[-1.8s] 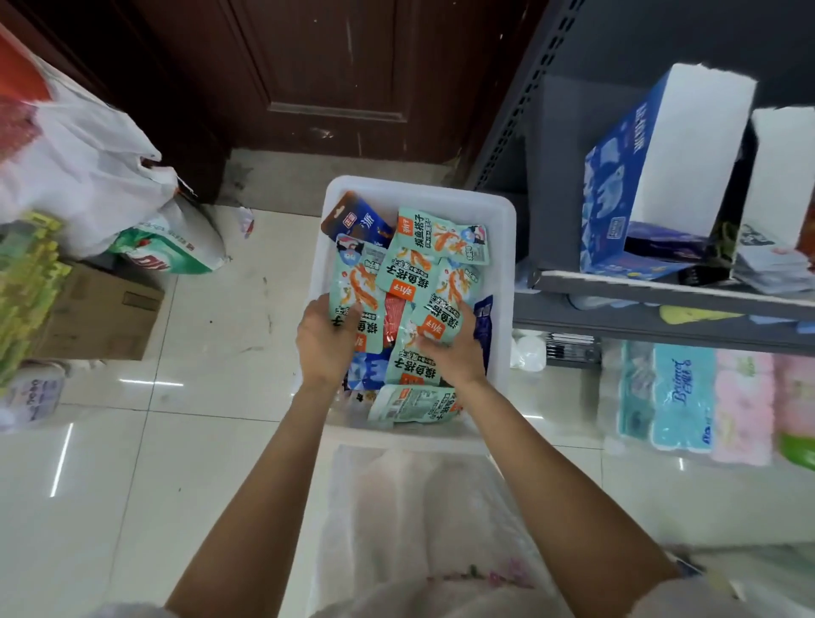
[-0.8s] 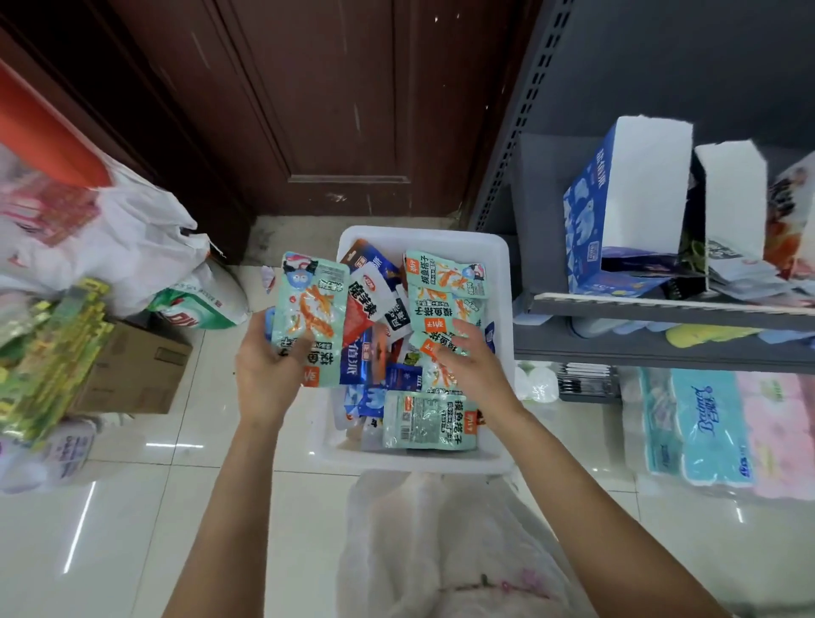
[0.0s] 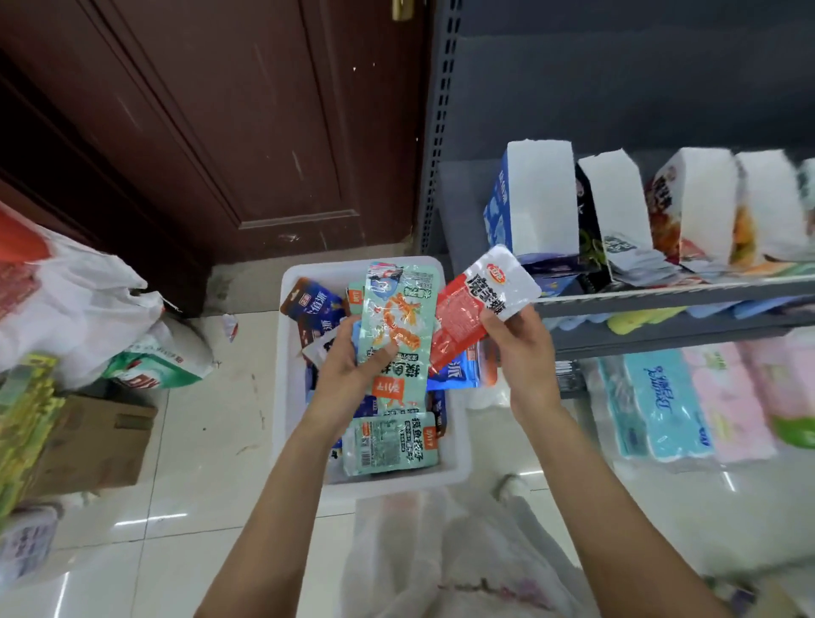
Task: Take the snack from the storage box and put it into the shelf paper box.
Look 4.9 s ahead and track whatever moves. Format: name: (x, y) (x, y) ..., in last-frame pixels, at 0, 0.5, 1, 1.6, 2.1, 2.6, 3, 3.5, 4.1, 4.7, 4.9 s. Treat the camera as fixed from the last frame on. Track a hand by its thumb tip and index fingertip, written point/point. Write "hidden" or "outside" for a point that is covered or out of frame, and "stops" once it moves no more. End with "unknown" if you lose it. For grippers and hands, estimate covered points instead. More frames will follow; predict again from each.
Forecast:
green fish snack packet: (397, 334) (575, 310) (693, 293) (667, 228) (725, 189) outside outside hidden hidden hidden hidden
blue snack pouch: (456, 367) (601, 322) (696, 304) (679, 234) (725, 186) (743, 194) (789, 164) outside (664, 147) (539, 254) (545, 249)
red and white snack packet: (481, 306) (711, 351) outside (731, 229) hidden hidden hidden hidden hidden hidden hidden
left hand: (395, 343)/(383, 319) (575, 321)/(560, 303) (709, 307)/(662, 292) (679, 237)/(636, 234) (734, 210)/(716, 209) (756, 188)/(746, 183) outside/(806, 161) outside (575, 271)/(549, 254) (533, 282)/(549, 253) (542, 270)/(538, 246)
right hand: (484, 313)/(486, 296) (717, 324)/(739, 285) outside (765, 218)/(755, 210) (799, 219)/(796, 218) outside outside outside (739, 131)/(745, 113) (572, 223)/(543, 226) (586, 230)/(556, 219)

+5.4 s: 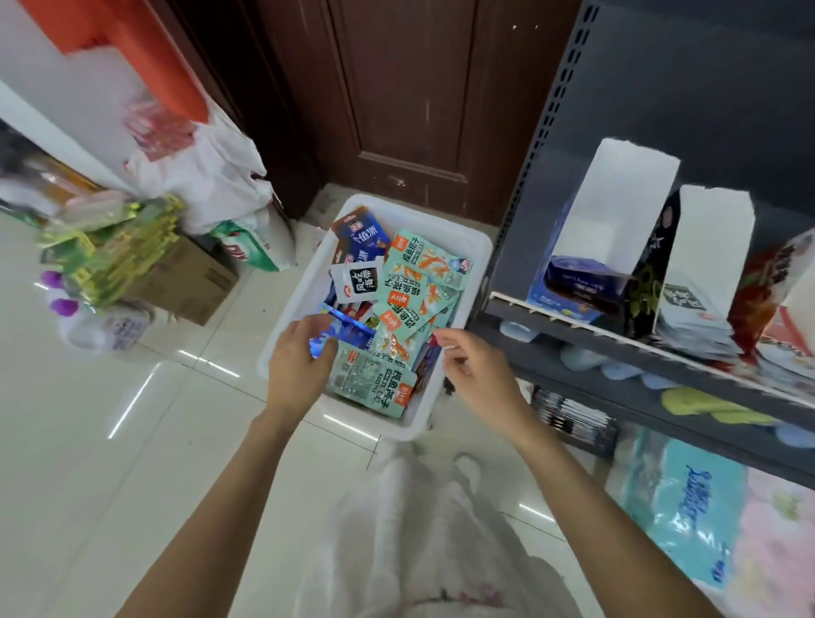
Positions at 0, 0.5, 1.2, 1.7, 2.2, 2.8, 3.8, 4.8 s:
green fish snack packet: (396, 345) (396, 345) (396, 345) (420, 346) (407, 350) (437, 325) (735, 457) outside
green fish snack packet: (372, 380) (372, 380) (372, 380) (388, 382) (355, 371) (329, 308) (715, 454) outside
blue snack pouch: (344, 331) (344, 331) (344, 331) (332, 378) (284, 374) (289, 341) (749, 579) outside
white kelp snack packet: hidden hidden hidden hidden (364, 321) (310, 270) (699, 383) outside
left hand: (331, 340)/(334, 321) (358, 361)/(362, 303) (359, 364)/(371, 321) (385, 364)/(387, 342) (347, 351)/(354, 335) (309, 298)/(303, 292) (726, 472)/(725, 419) outside
right hand: (445, 356)/(431, 332) (373, 368)/(418, 327) (390, 371)/(424, 322) (413, 370)/(439, 331) (384, 366)/(431, 344) (431, 338)/(441, 321) (761, 467)/(798, 443) outside

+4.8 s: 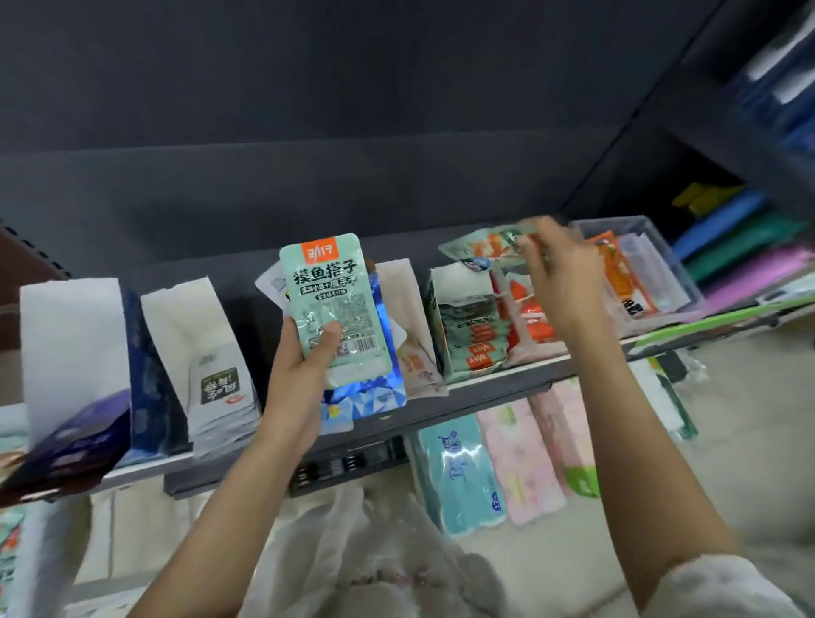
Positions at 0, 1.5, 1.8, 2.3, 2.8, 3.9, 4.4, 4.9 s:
green fish snack packet: (335, 310) (526, 227) (508, 251) (476, 286) hidden hidden hidden hidden
blue snack pouch: (379, 376) (400, 343) (393, 339) (405, 336) (393, 316) (72, 421) stops
white kelp snack packet: (275, 285) (385, 268) (378, 256) (372, 266) (234, 332) (39, 406) (201, 392) (199, 406)
left hand: (335, 325)/(326, 295) (409, 315)/(392, 309) (392, 310)/(386, 300) (409, 320)/(391, 310) (227, 340)/(226, 323) (42, 444)/(14, 414) (220, 483)/(217, 435) (111, 529)/(138, 492)
right hand: (527, 233)/(524, 228) (567, 214)/(560, 206) (537, 233)/(519, 229) (472, 257)/(461, 232) (434, 299)/(442, 292) (73, 461)/(97, 436) (230, 387)/(200, 370) (173, 440)/(170, 413)

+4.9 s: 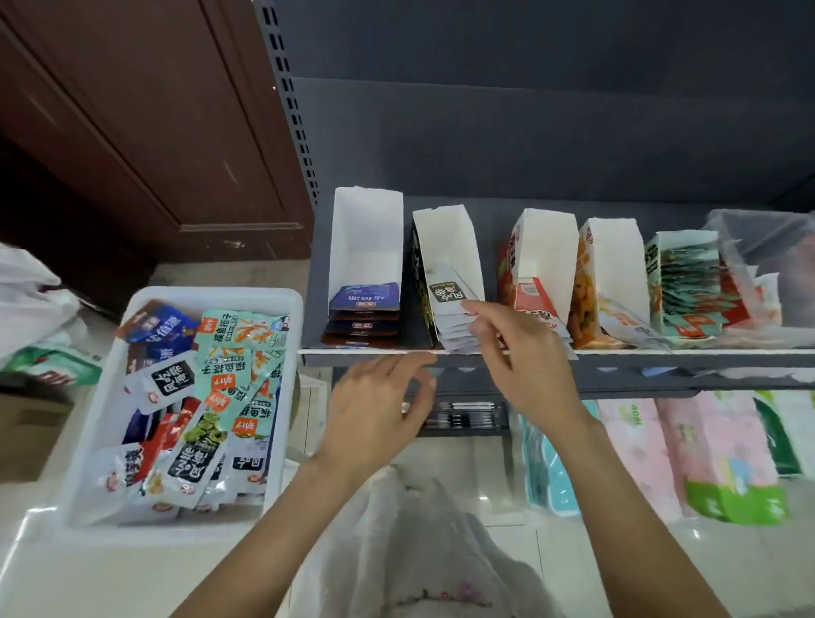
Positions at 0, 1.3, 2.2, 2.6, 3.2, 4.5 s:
white kelp snack packet: (167, 380) (167, 380) (145, 404) (135, 401) (275, 407) (454, 298)
blue snack pouch: hidden hidden (145, 387) (129, 388) (190, 383) (349, 326)
left hand: (426, 378)/(433, 358) (198, 392)/(178, 358) (139, 383)/(140, 367) (119, 400)/(129, 378) (144, 371)/(148, 347) (363, 341)/(328, 290)
right hand: (478, 320)/(464, 302) (218, 403)/(232, 360) (225, 416)/(234, 368) (121, 416)/(164, 373) (279, 415)/(287, 391) (465, 285)/(475, 273)

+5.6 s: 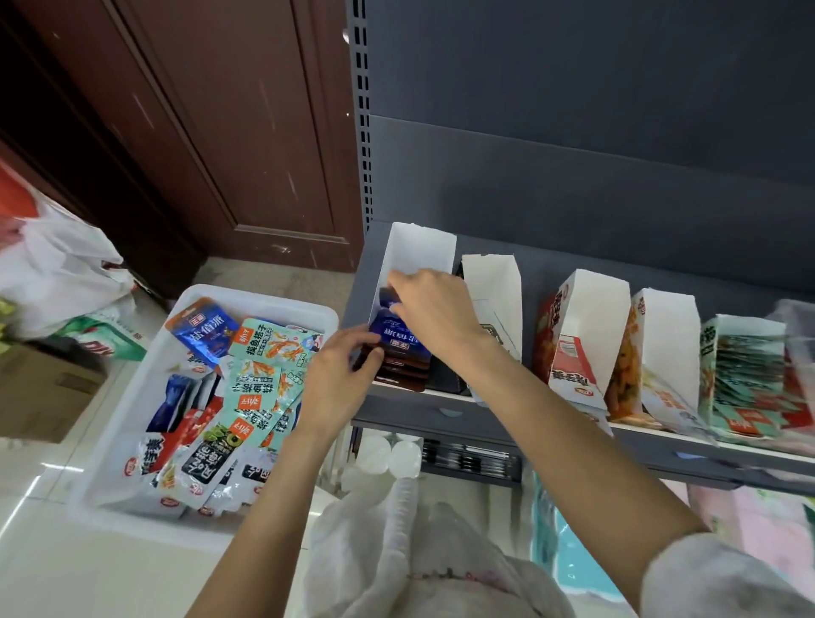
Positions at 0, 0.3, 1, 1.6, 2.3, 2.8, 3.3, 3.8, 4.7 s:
white kelp snack packet: (252, 477) (252, 477) (252, 477) (252, 477) (240, 472) (228, 495) (220, 420) (266, 439) (650, 492)
white kelp snack packet: hidden hidden hidden hidden (212, 466) (193, 504) (178, 416) (239, 440) (462, 468)
white kelp snack packet: (208, 459) (208, 459) (208, 459) (208, 459) (190, 438) (176, 424) (157, 416) (234, 394) (435, 420)
red and white snack packet: hidden hidden hidden hidden (194, 396) (170, 390) (150, 377) (215, 385) (406, 412)
left hand: (377, 348)/(380, 332) (376, 346)/(376, 325) (179, 457)/(177, 438) (222, 450)/(221, 415) (189, 419)/(198, 392) (172, 411)/(181, 379) (168, 403)/(181, 378) (246, 441)/(244, 375) (458, 462)/(453, 420)
right hand: (386, 293)/(395, 270) (395, 319)/(402, 301) (238, 469)/(244, 440) (231, 464)/(272, 431) (232, 472)/(268, 455) (217, 510)/(252, 476) (202, 443)/(243, 416) (252, 493)/(247, 438) (699, 534)/(713, 513)

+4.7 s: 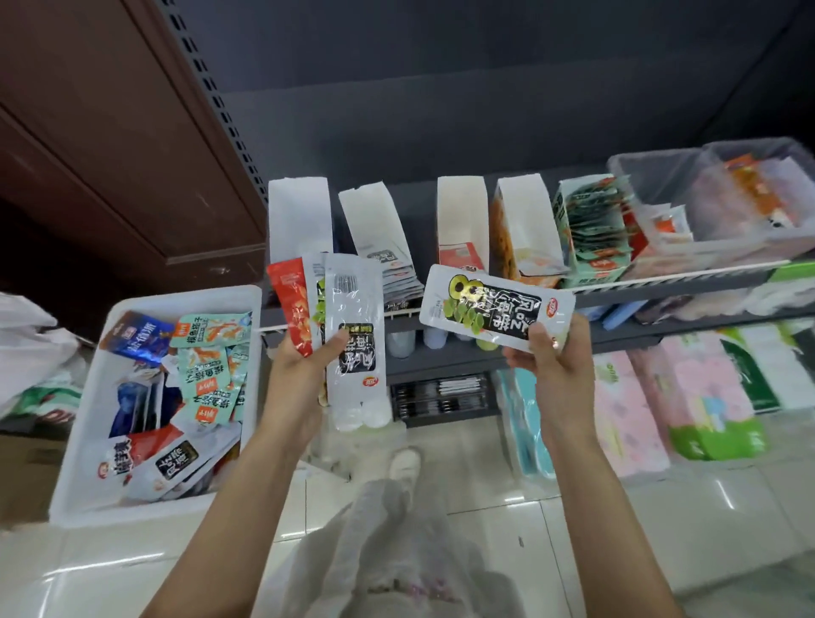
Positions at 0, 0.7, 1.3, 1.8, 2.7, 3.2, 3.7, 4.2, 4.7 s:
white kelp snack packet: (498, 307) (429, 265) (376, 232) hidden hidden hidden hidden hidden hidden
white kelp snack packet: (355, 340) (336, 246) (421, 167) (377, 238) (371, 221) hidden hidden hidden hidden
white kelp snack packet: (318, 306) (303, 233) (334, 238) (328, 246) (380, 201) (381, 224) (382, 244) stops
red and white snack packet: (292, 306) (278, 237) (285, 221) (278, 229) (280, 225) (384, 186) (467, 202) (458, 254) (458, 254)
left hand: (347, 333)/(337, 305) (326, 248)/(274, 216) (307, 226)/(279, 199) (305, 232)/(260, 208) (300, 226)/(247, 197) (391, 206)/(376, 187) (447, 253)/(429, 210) (429, 264)/(430, 232) (243, 379)/(251, 376)
right hand: (538, 324)/(544, 305) (394, 269)/(376, 218) (455, 171)/(452, 158) (392, 224)/(384, 219) (404, 183)/(395, 185) (400, 210)/(409, 206) (502, 212)/(489, 203) (469, 275)/(459, 259) (305, 372)/(293, 374)

